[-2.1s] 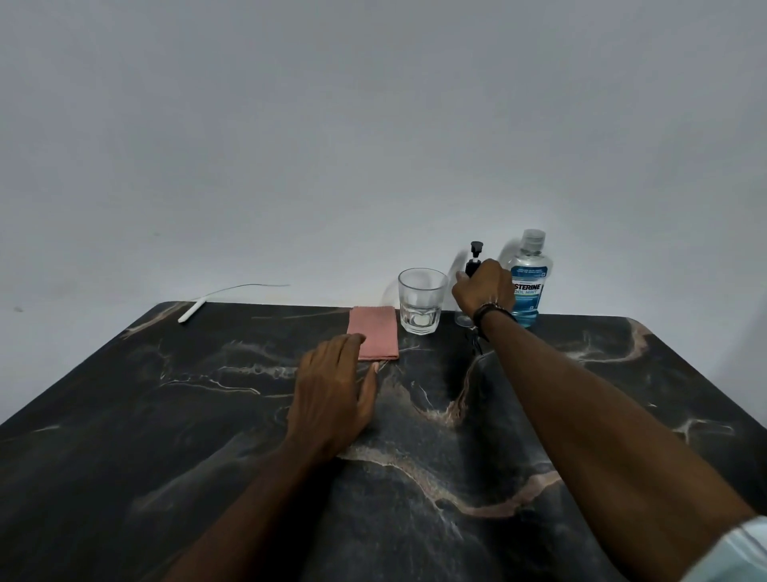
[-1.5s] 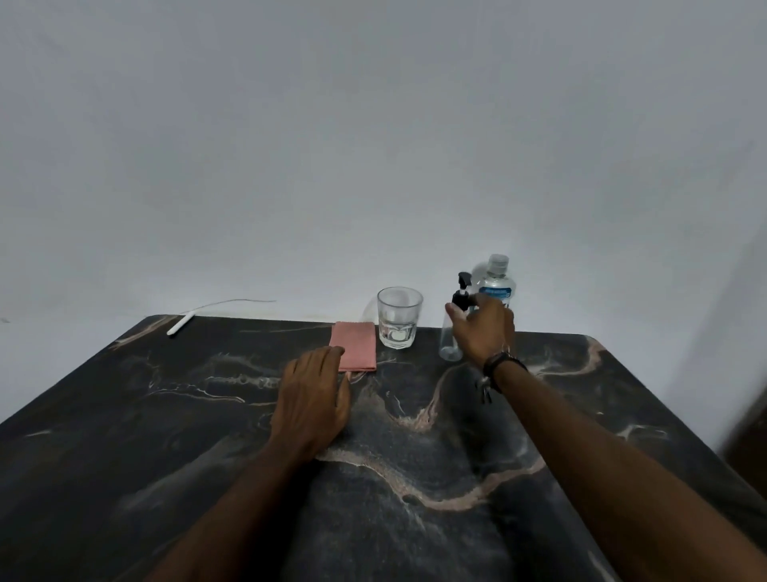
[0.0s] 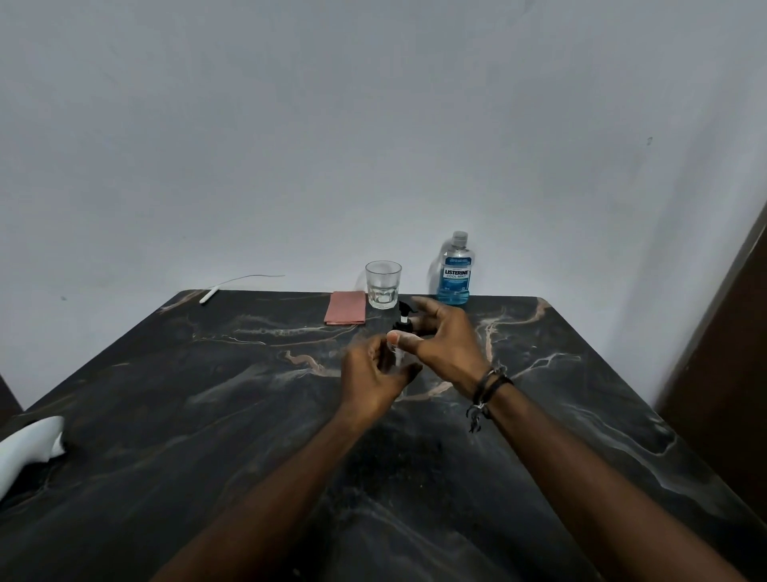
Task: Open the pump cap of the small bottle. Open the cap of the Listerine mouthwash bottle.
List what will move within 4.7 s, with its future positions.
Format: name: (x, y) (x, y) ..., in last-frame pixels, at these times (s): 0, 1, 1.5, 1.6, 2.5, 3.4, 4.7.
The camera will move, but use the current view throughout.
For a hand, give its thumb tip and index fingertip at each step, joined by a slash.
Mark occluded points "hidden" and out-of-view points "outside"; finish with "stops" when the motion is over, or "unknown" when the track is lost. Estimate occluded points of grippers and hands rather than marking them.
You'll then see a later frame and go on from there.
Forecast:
small clear plastic bottle: (400, 359) (405, 362) (405, 363) (405, 364) (395, 367) (389, 367) (388, 374)
black pump cap with white tube: (404, 326) (410, 329) (411, 331) (411, 332) (459, 275) (434, 395) (432, 391)
left hand: (420, 364)/(410, 343) (423, 365)/(412, 346) (425, 366)/(414, 350) (424, 366)/(414, 352) (412, 375)/(399, 347) (407, 384)/(400, 355) (405, 399)/(398, 367)
right hand: (387, 337)/(406, 300) (380, 336)/(428, 288) (380, 338)/(428, 286) (385, 336)/(428, 287) (455, 269)/(457, 265) (413, 384)/(435, 368) (450, 267)/(468, 268)

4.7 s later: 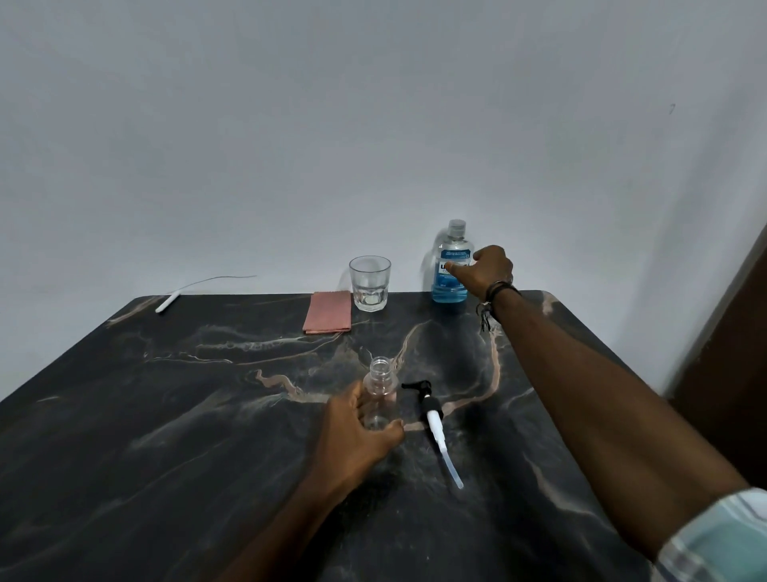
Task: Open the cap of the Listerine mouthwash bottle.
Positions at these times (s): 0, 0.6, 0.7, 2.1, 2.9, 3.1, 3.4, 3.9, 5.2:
Listerine mouthwash bottle: (452, 269) (448, 267) (448, 266) (511, 389) (481, 461) (473, 459) (476, 473) (469, 478) (453, 472)
translucent white mouthwash cap: (457, 227) (454, 227) (453, 227) (535, 301) (488, 365) (517, 398) (532, 413) (508, 407) (502, 411)
left hand: (401, 430)/(392, 390) (427, 430)/(377, 363) (426, 427)/(373, 361) (500, 470)/(392, 347) (486, 467)/(470, 427) (487, 470)/(466, 426) (490, 484)/(470, 438) (480, 488)/(461, 440) (465, 477)/(450, 438)
right hand: (448, 263)/(468, 262) (423, 261)/(467, 248) (425, 260)/(466, 247) (449, 357)/(501, 319) (421, 426)/(472, 363) (459, 347)/(475, 330) (455, 369)/(477, 330) (453, 367)/(453, 309) (422, 371)/(484, 361)

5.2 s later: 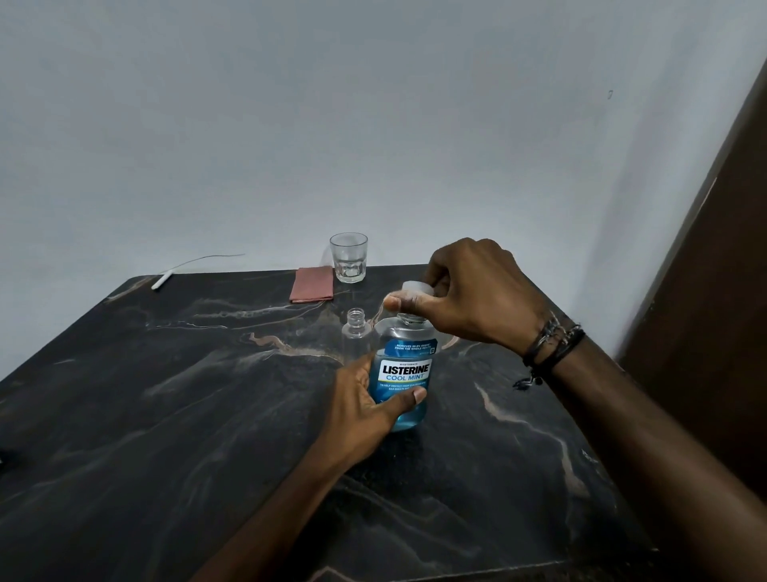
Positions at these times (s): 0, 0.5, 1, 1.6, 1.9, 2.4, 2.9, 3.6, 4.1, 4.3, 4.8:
Listerine mouthwash bottle: (404, 371) (404, 372) (403, 364) (405, 365) (401, 364) (401, 367) (398, 372) (403, 374) (402, 384) (404, 386) (404, 391)
translucent white mouthwash cap: (416, 295) (415, 297) (409, 287) (408, 287) (402, 286) (403, 286) (402, 292) (411, 295) (412, 303) (414, 306) (415, 312)
left hand: (422, 392)/(410, 362) (422, 395)/(411, 369) (419, 389)/(406, 359) (424, 388)/(406, 357) (422, 387)/(403, 358) (421, 390)/(403, 361) (422, 395)/(400, 364) (424, 397)/(408, 366) (420, 404)/(414, 381) (420, 409)/(417, 387) (419, 417)/(416, 388)
right hand: (379, 298)/(431, 297) (382, 302)/(424, 308) (399, 303)/(394, 267) (385, 301)/(407, 278) (381, 302)/(401, 278) (397, 306)/(399, 276) (398, 307)/(400, 277) (389, 310)/(407, 283) (396, 314)/(404, 287) (402, 319)/(405, 292) (411, 328)/(404, 297)

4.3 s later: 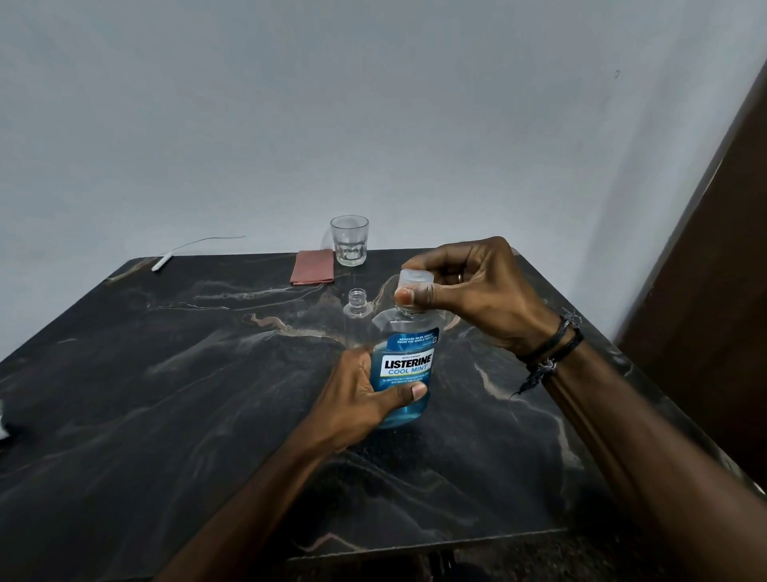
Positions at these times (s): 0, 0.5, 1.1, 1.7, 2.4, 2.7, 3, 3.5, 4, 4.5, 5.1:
Listerine mouthwash bottle: (405, 365) (405, 370) (393, 367) (393, 372) (394, 372) (399, 368) (394, 374) (395, 383) stops
translucent white mouthwash cap: (416, 284) (417, 290) (399, 286) (399, 290) (401, 292) (403, 283) (398, 299) (400, 306) (400, 300) (401, 307) (395, 306)
left hand: (420, 386)/(418, 366) (420, 395)/(417, 367) (435, 365)/(409, 343) (423, 373)/(408, 341) (434, 374)/(387, 338) (430, 368)/(412, 351) (429, 374)/(381, 347) (436, 384)/(389, 353) (430, 382)/(386, 352) (437, 390)/(391, 351) (435, 388)/(396, 362)
right hand: (404, 297)/(407, 271) (413, 306)/(407, 276) (357, 275)/(401, 280) (359, 285)/(417, 298) (365, 287)/(424, 298) (340, 269)/(434, 277) (389, 307)/(380, 287) (370, 315)/(397, 303) (355, 306)/(432, 306) (370, 315)/(420, 308) (358, 316)/(411, 307)

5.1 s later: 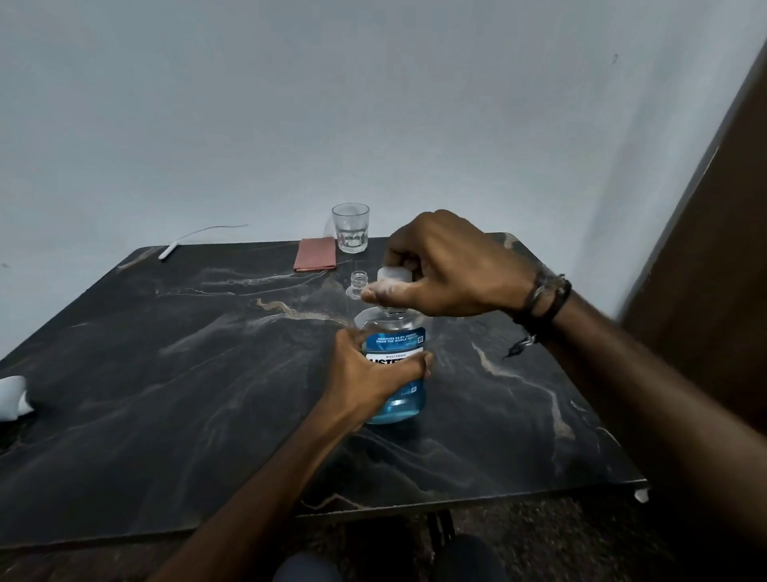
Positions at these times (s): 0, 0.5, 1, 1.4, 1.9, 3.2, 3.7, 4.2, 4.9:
Listerine mouthwash bottle: (393, 361) (397, 360) (397, 364) (398, 359) (399, 368) (393, 377) stops
left hand: (433, 361)/(397, 339) (428, 365)/(397, 337) (430, 367)/(397, 339) (439, 361)/(400, 335) (430, 371)/(405, 345) (421, 381)/(399, 359) stops
right hand: (359, 290)/(409, 282) (361, 267)/(436, 276) (376, 296)/(417, 290) (364, 276)/(413, 282) (369, 302)/(415, 288) (354, 300)/(397, 305) (344, 317)/(338, 308) (340, 309)/(346, 290) (353, 300)/(388, 307)

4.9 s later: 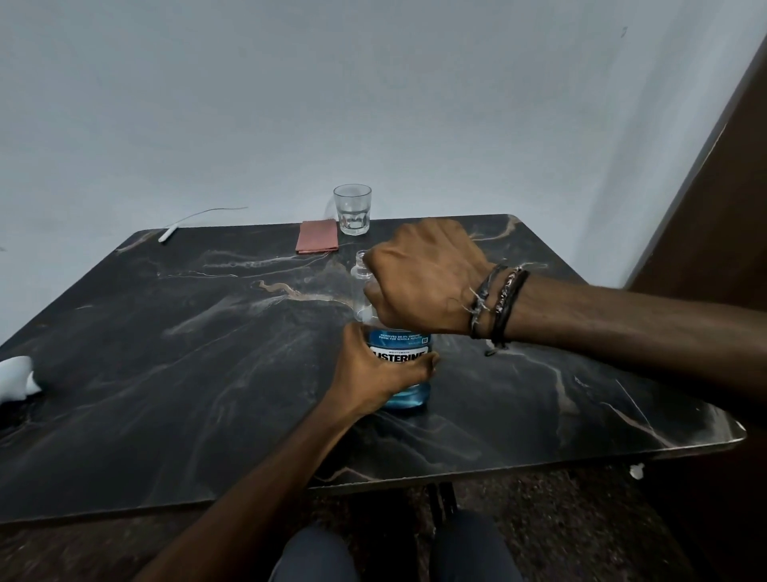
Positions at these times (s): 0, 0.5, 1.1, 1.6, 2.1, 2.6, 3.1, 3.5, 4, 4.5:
translucent white mouthwash cap: hidden hidden hidden (400, 279) (414, 265) (453, 233) (472, 293) (486, 284) (489, 302) (489, 302)
right hand: (362, 276)/(397, 282) (356, 272)/(398, 287) (371, 298)/(348, 283) (379, 284)/(360, 268) (418, 264)/(368, 244) (461, 231)/(441, 206) (474, 293)/(458, 279) (479, 289)/(476, 267) (487, 315)/(493, 266) (414, 368)/(394, 293)

